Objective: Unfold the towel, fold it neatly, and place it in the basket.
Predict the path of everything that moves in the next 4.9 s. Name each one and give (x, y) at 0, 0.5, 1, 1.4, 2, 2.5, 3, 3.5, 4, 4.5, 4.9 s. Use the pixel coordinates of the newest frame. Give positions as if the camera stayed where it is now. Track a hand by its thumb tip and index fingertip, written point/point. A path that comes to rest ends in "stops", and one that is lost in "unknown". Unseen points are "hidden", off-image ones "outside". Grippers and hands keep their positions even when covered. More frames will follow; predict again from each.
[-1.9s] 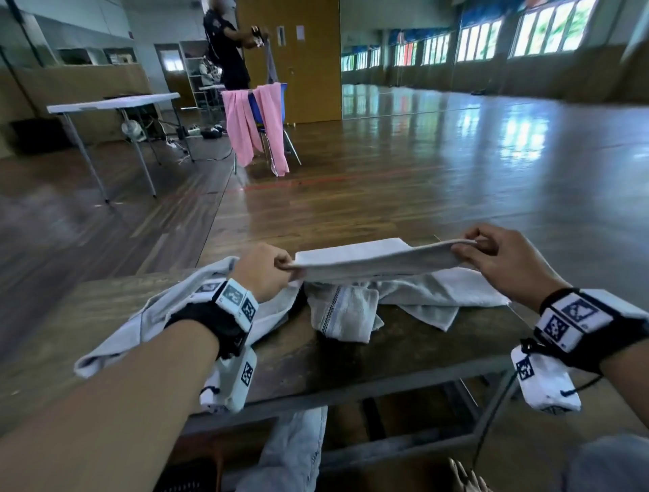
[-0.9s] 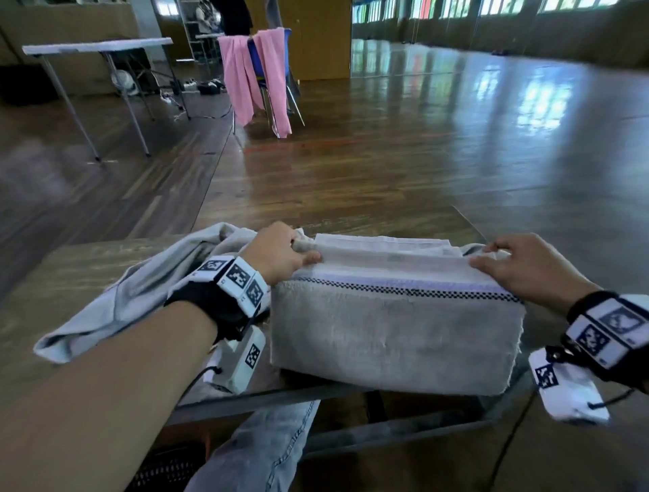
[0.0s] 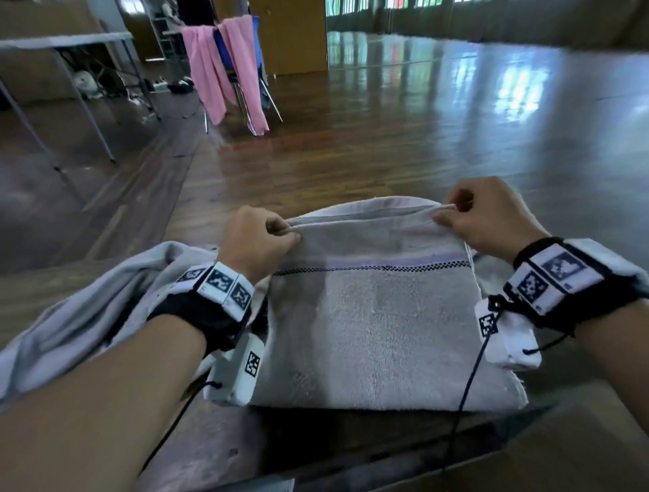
grey towel with checkered stripe: (375, 304) (396, 377) (451, 402) (474, 403) (458, 391) (461, 393) (464, 397) (459, 393) (458, 393) (429, 343) (398, 343)
left hand: (298, 236)/(293, 240) (368, 311)/(366, 293) (475, 322)/(446, 315) (505, 327)/(477, 330) (472, 305)/(458, 304) (479, 313)/(471, 312) (475, 314)/(467, 314) (479, 314)/(485, 303) (474, 308)/(448, 310) (353, 321)/(324, 335) (275, 299)/(260, 309)
right hand: (432, 215)/(446, 219) (441, 347)/(455, 349) (486, 358)/(510, 352) (486, 342)/(512, 337) (471, 326)/(494, 331) (483, 323)/(495, 316) (483, 318)/(498, 313) (483, 316)/(481, 299) (478, 304)/(471, 292) (551, 242)/(562, 235) (512, 256)/(523, 265)

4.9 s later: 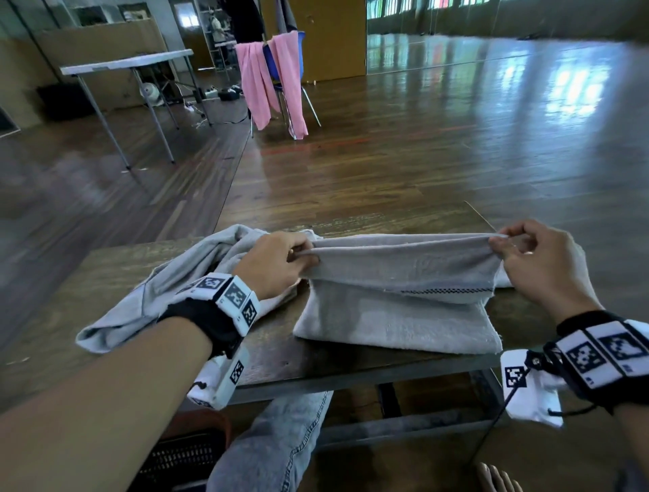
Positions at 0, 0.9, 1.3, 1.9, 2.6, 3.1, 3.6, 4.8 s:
grey towel with checkered stripe: (401, 292) (407, 191) (413, 254) (395, 310) (395, 317) (390, 217) (389, 311) (385, 307)
left hand: (317, 256)/(307, 263) (289, 104)/(291, 105) (301, 232)/(296, 251) (311, 265)/(296, 283) (317, 288)/(313, 287) (291, 204)/(288, 193) (315, 317)/(297, 315) (296, 317)/(282, 314)
right hand: (490, 236)/(498, 242) (553, 88)/(557, 86) (550, 238)/(559, 246) (476, 272)/(478, 277) (453, 283)/(456, 287) (492, 198)/(494, 184) (475, 320)/(494, 331) (469, 338)/(487, 323)

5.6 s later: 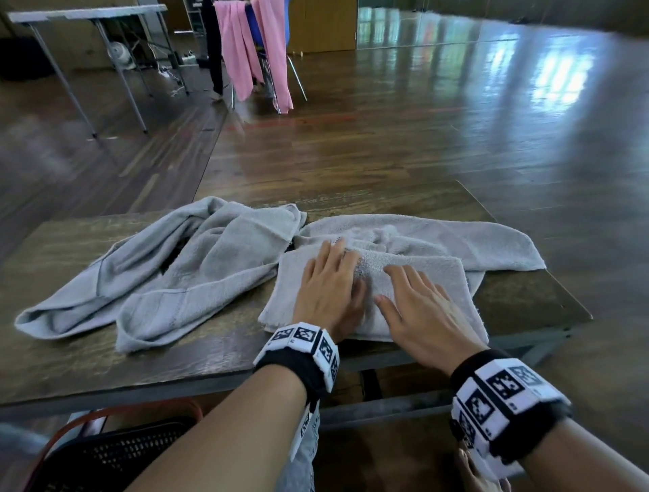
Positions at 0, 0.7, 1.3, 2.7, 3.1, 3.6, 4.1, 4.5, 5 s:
grey towel with checkered stripe: (373, 294) (373, 294) (373, 294) (373, 294) (373, 294) (355, 289) (418, 295) (421, 294) (435, 295)
left hand: (363, 275)/(358, 252) (357, 280)/(356, 250) (359, 281)/(355, 249) (306, 277)/(281, 253) (302, 279)/(280, 279) (300, 268)/(288, 269) (436, 250)/(424, 228) (458, 350)/(443, 299) (471, 303)/(466, 295)
right hand: (375, 296)/(382, 271) (367, 291)/(371, 258) (372, 286)/(377, 255) (359, 293)/(366, 256) (356, 295)/(366, 258) (376, 294)/(386, 261) (448, 240)/(420, 258) (463, 271)/(478, 256) (463, 274)/(470, 304)

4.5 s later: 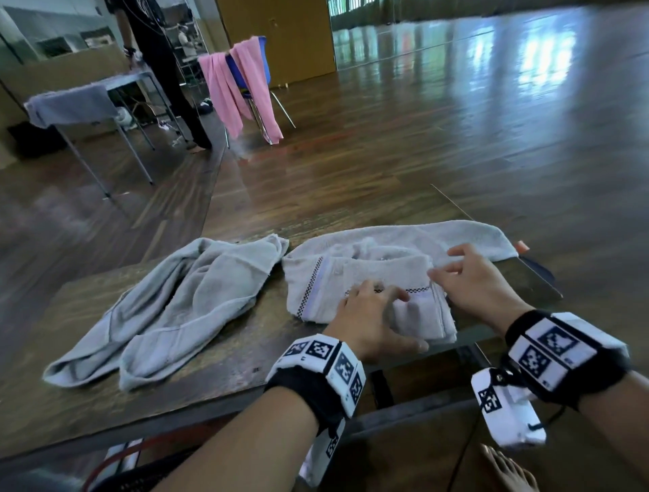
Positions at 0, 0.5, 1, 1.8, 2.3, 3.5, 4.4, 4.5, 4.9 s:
grey towel with checkered stripe: (401, 297) (410, 297) (409, 298) (392, 301) (392, 301) (392, 301) (66, 451) (55, 483) outside
left hand: (426, 345)/(412, 299) (430, 300)/(427, 293) (403, 279)/(401, 272) (375, 289)/(363, 261) (383, 298)/(371, 267) (371, 296)/(341, 284) (54, 452)/(45, 431) (41, 490)/(31, 469) outside
right hand: (427, 271)/(442, 255) (429, 273)/(440, 301) (438, 292)/(447, 275) (406, 293)/(413, 258) (392, 301)/(400, 263) (413, 294)/(436, 269) (95, 415)/(77, 362) (79, 447)/(60, 396) outside

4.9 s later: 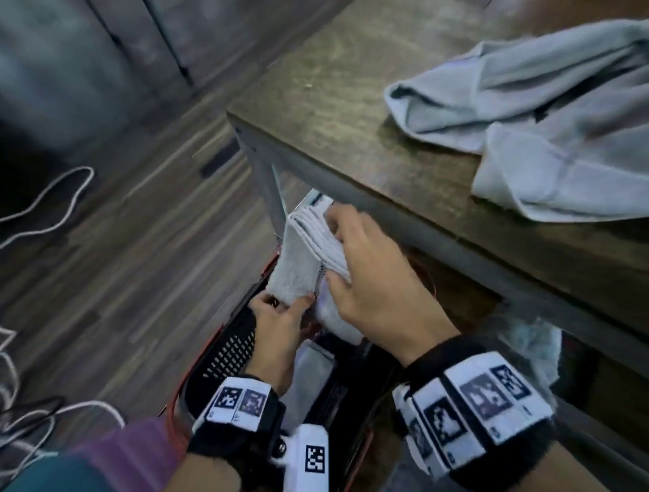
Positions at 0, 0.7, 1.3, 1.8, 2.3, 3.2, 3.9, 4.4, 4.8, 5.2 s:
grey towel with checkered stripe: (312, 266) (321, 313) (321, 315) (322, 314) (350, 320) hidden hidden hidden hidden hidden
left hand: (312, 293)/(284, 284) (307, 339)/(305, 329) (310, 335)/(302, 325) (320, 361)/(315, 334) (349, 285)/(349, 284) outside outside outside unknown
right hand: (333, 273)/(320, 226) (341, 299)/(338, 285) (339, 315)/(340, 304) (345, 313)/(344, 302) (353, 276)/(355, 267) outside outside outside unknown

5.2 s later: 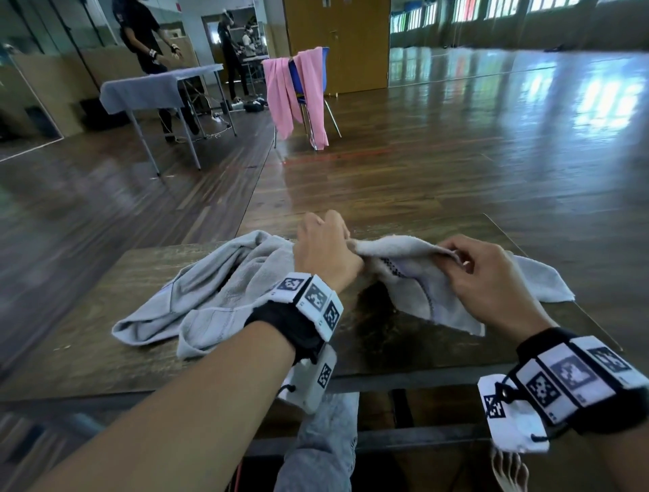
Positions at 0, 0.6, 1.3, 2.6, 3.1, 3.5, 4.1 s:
grey towel with checkered stripe: (431, 279) (426, 285) (422, 325) (412, 189) (406, 207) (407, 233) (432, 277)
left hand: (352, 252)/(350, 239) (351, 253)/(347, 262) (366, 301)/(342, 308) (355, 176)/(350, 188) (353, 209)/(350, 226) (349, 253)/(345, 261) (367, 278)/(343, 297)
right hand: (436, 255)/(431, 265) (487, 262)/(476, 269) (454, 310)/(478, 332) (462, 178)/(459, 189) (456, 200)/(450, 206) (476, 243)/(473, 247) (536, 281)/(523, 287)

